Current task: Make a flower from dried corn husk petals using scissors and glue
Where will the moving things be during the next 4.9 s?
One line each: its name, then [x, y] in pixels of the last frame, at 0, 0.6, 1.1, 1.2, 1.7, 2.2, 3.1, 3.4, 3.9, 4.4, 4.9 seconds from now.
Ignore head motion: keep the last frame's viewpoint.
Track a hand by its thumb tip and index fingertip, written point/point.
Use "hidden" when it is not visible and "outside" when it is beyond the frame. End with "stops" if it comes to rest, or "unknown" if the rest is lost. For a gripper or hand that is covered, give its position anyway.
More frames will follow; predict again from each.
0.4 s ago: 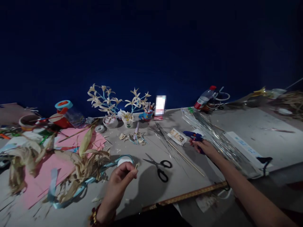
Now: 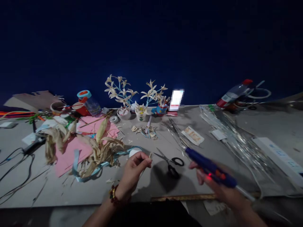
blue hot glue gun: [211, 168] [193, 174] [176, 179] [176, 179] [175, 179] [176, 180] [175, 183] [176, 183] [189, 163] [196, 157] [202, 151]
thin flower stem with husk center: [150, 156] [148, 156] [149, 157] [149, 157] [149, 157] [149, 157] [148, 157] [148, 157] [146, 158] [143, 158] [140, 160]
left hand: [151, 158]/[148, 164] [150, 158]/[147, 163] [149, 159]/[147, 163] [149, 159]/[147, 164] [149, 159]/[147, 164] [149, 159]/[147, 164] [149, 159]/[147, 164] [149, 160]/[147, 165] [146, 160]/[143, 166] [143, 161]/[140, 166] [141, 162]/[138, 168]

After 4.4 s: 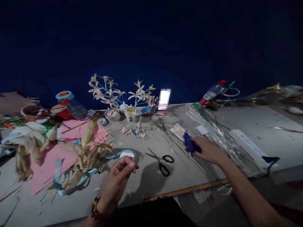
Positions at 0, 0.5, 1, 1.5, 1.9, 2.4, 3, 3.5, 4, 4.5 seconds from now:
blue hot glue gun: [185, 153] [190, 147] stops
corn husk petal: hidden hidden hidden [146, 141] [145, 139] [144, 139] [144, 140] [137, 157] stops

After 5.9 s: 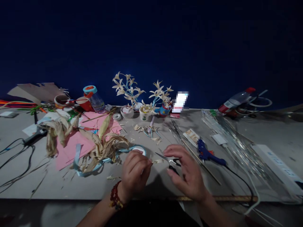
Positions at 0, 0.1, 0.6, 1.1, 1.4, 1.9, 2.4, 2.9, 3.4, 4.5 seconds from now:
thin flower stem with husk center: [153, 162] [153, 163] [156, 164] [158, 166] [158, 166] [158, 168] [157, 168] [156, 167] [156, 166] [155, 164]
corn husk petal: [158, 161] [158, 162] [162, 164] [163, 165] [163, 166] [163, 167] [162, 167] [162, 167] [160, 165] [155, 159]
left hand: [149, 163]/[154, 166] [149, 163]/[155, 166] [151, 163]/[155, 167] [152, 165]/[156, 169] [152, 166]/[157, 170] [153, 166]/[157, 171] [152, 166]/[157, 171] [151, 166]/[155, 171] [152, 167]/[154, 171] [156, 165]/[154, 172]
right hand: [168, 167]/[165, 158] [166, 168]/[162, 160] [165, 166]/[161, 164] [166, 168]/[163, 166] [166, 167]/[164, 166] [166, 168]/[164, 169] [165, 168]/[163, 169] [164, 169]/[161, 168] [163, 165]/[160, 166] [159, 165]/[157, 163]

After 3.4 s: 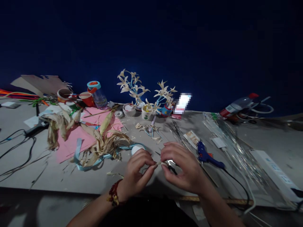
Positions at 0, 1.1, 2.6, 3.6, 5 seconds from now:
thin flower stem with husk center: [158, 164] [157, 162] [156, 160] [159, 161] [153, 158]
corn husk petal: [162, 163] [157, 158] [157, 151] [159, 154] [154, 152]
left hand: [154, 165]/[155, 168] [158, 163]/[155, 170] [157, 158]/[153, 158] [158, 161]/[157, 163] [153, 159]/[150, 162]
right hand: [165, 163]/[162, 164] [161, 163]/[158, 161] [156, 159]/[156, 160] [166, 158]/[163, 156] [215, 163]/[210, 154]

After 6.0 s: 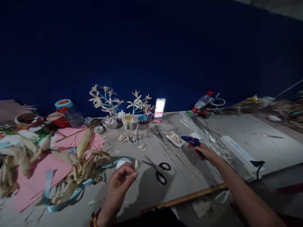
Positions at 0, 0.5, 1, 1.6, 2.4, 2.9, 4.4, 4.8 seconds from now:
blue hot glue gun: [192, 142] [196, 144] [159, 188] [157, 189] [159, 189] [161, 190] [185, 157] [185, 157]
thin flower stem with husk center: [136, 170] [136, 168] [135, 167] [135, 168] [134, 167] [134, 167] [128, 171] [128, 167]
corn husk petal: [136, 164] [136, 162] [135, 160] [134, 160] [134, 160] [133, 160] [128, 165] [128, 161]
corn husk petal: [141, 146] [141, 146] [141, 146] [141, 146] [141, 146] [141, 146] [145, 149] [143, 152]
left hand: [135, 172]/[133, 176] [136, 168]/[134, 172] [135, 167]/[133, 172] [134, 168]/[132, 173] [134, 168]/[132, 173] [134, 169]/[132, 174] [128, 173]/[125, 176] [130, 167]/[128, 171]
right hand: [192, 148]/[189, 147] [191, 151]/[189, 149] [161, 191]/[158, 178] [159, 191]/[157, 179] [163, 185]/[159, 183] [163, 185]/[160, 186] [147, 149]/[148, 149] [145, 149]/[146, 152]

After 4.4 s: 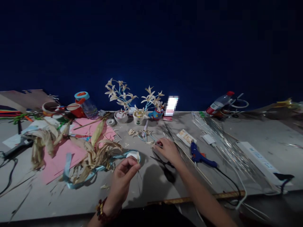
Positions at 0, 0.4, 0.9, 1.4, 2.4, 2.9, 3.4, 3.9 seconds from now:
thin flower stem with husk center: [139, 163] [139, 159] [146, 161] [147, 162] [148, 162] [149, 163] stops
corn husk petal: [139, 158] [139, 153] [146, 154] [147, 155] [148, 155] [148, 156] stops
corn husk petal: [154, 145] [152, 147] [143, 158] [143, 160] [146, 159] [147, 160] stops
left hand: [139, 164]/[136, 168] [141, 159]/[138, 163] [147, 161]/[144, 165] [148, 163]/[145, 166] [148, 163]/[145, 166] [149, 164]/[146, 169] stops
right hand: [156, 145]/[157, 145] [155, 145]/[156, 148] [153, 158]/[151, 161] [154, 159]/[151, 162] [153, 160]/[152, 158] [154, 163]/[151, 163] [155, 162]/[154, 163] [156, 162]/[155, 163]

